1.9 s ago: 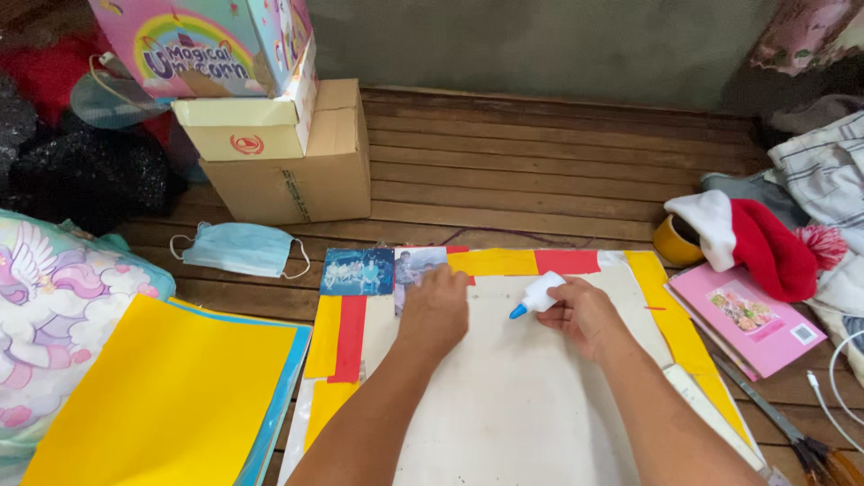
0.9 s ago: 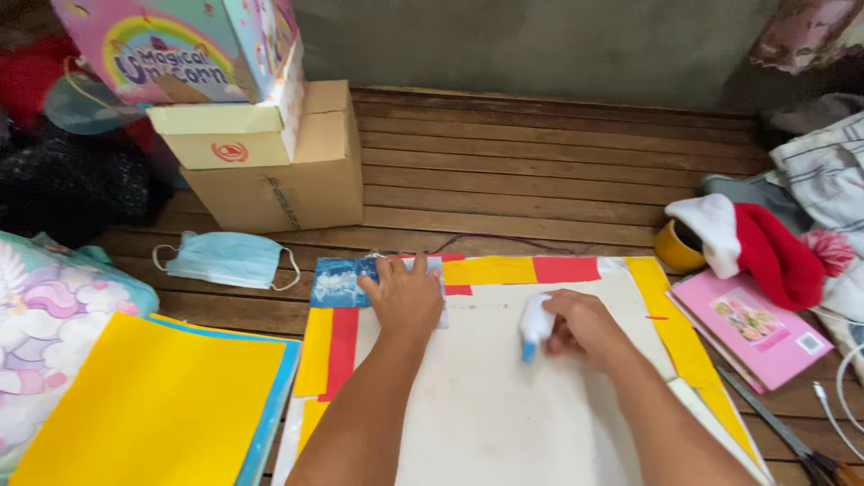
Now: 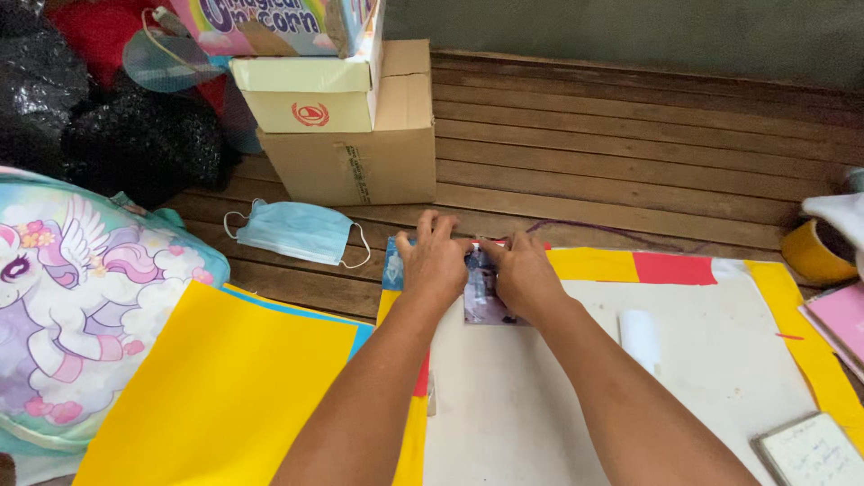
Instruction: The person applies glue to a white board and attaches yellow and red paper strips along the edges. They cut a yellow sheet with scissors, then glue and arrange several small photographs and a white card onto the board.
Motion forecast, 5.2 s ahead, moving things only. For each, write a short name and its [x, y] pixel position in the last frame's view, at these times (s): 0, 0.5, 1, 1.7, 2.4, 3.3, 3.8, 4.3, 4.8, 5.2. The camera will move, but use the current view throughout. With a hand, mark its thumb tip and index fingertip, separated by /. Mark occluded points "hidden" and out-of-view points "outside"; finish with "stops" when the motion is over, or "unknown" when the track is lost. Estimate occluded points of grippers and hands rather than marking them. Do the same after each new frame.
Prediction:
white glue bottle with blue tip: [640, 339] [640, 339] [640, 339] [640, 339] [640, 339] [640, 339] [640, 339] [697, 420] outside outside
small photograph of two people outdoors: [485, 288] [482, 286] [486, 282] [490, 283] [497, 282] [496, 279] [501, 290] [507, 301] stops
small photo album with clear sleeves and handwritten page: [814, 455] [814, 455] [814, 455] [814, 455] [814, 455] [814, 455] [814, 455] [814, 455] [814, 455] [767, 442]
left hand: [459, 260]/[472, 247] [468, 250]/[471, 247] [462, 255]/[467, 248] [471, 256]/[477, 241] [452, 266]/[465, 238] [460, 256]/[472, 244] [486, 262]/[478, 248] [565, 404]/[571, 402] [719, 484]/[695, 475] outside/[778, 482]
right hand: [506, 267]/[480, 238] [503, 274]/[482, 244] [509, 266]/[495, 242] [512, 272]/[496, 242] [530, 257]/[527, 246] [536, 263]/[529, 236] [584, 285]/[602, 233] [651, 361]/[675, 311] outside outside

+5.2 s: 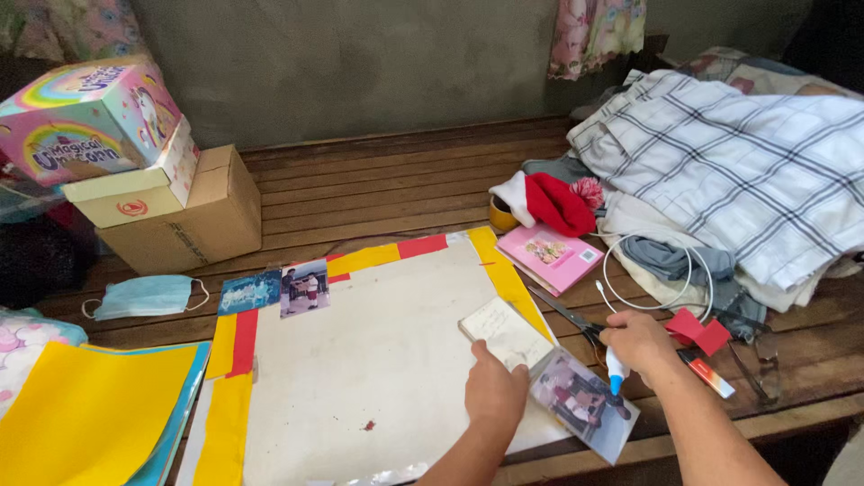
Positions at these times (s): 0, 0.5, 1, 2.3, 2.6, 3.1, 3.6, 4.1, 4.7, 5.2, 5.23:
white glue bottle with blue tip: [617, 363] [601, 388] [588, 385] [593, 378] [593, 378] [593, 378] [593, 378] [593, 378] [601, 372] [451, 278] [435, 284]
small photograph with white back: [583, 405] [508, 385] [515, 386] [467, 423] [468, 432] [477, 422] [508, 301] [418, 321] [382, 367] stops
small photo album with clear sleeves and handwritten page: [506, 336] [487, 318] [494, 320] [492, 336] [492, 340] [493, 337] [490, 353] [490, 339] stops
left hand: [519, 370]/[480, 344] [460, 342]/[433, 333] [492, 370]/[467, 342] [447, 370]/[470, 387] [463, 413]/[464, 418] [466, 418]/[466, 419] [460, 405]/[455, 392] [426, 336]/[434, 340] [368, 398]/[347, 376] [373, 401]/[367, 364] [373, 400]/[367, 363]
right hand: [604, 335]/[609, 323] [585, 354]/[586, 335] [567, 369]/[570, 330] [499, 382]/[491, 369] [486, 384]/[479, 383] [480, 371]/[479, 376] [542, 296]/[538, 298] [454, 365]/[450, 350] [592, 367]/[611, 336] [458, 281]/[471, 264] [444, 285]/[457, 266]

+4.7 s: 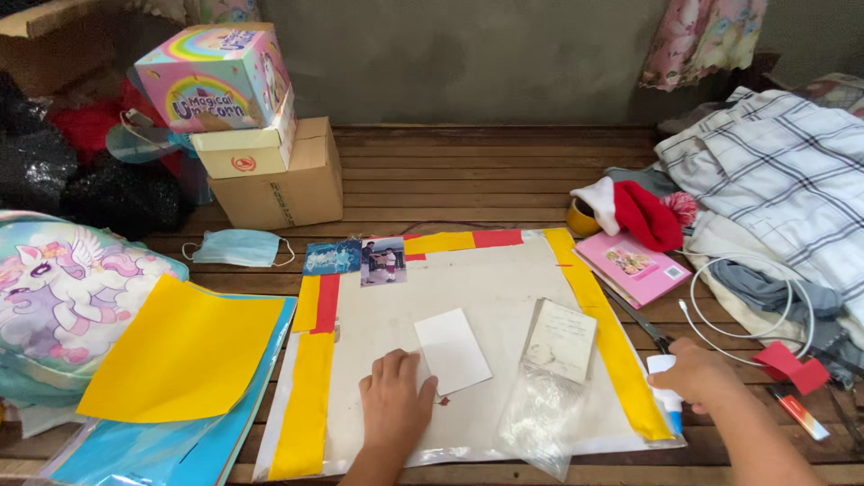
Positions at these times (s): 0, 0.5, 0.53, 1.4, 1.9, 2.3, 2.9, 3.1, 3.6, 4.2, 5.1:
white glue bottle with blue tip: [666, 387] [536, 272] [520, 276] [449, 291] [445, 292] [445, 292] [445, 291] [447, 293] [492, 287] [494, 290] [462, 300]
left hand: [435, 379]/[414, 354] [441, 382]/[434, 345] [440, 381]/[435, 345] [437, 380]/[435, 345] [437, 379]/[435, 343] [438, 379]/[435, 343] [438, 378]/[435, 343] [438, 379]/[435, 343] [439, 379]/[427, 346] stops
right hand: [654, 382]/[676, 354] [538, 275]/[549, 261] [524, 278]/[535, 261] [452, 296]/[463, 281] [449, 298]/[460, 281] [449, 297]/[460, 281] [449, 294]/[462, 278] [451, 296]/[464, 281] [498, 284]/[511, 274] [497, 292]/[511, 277] [468, 297]/[482, 289]

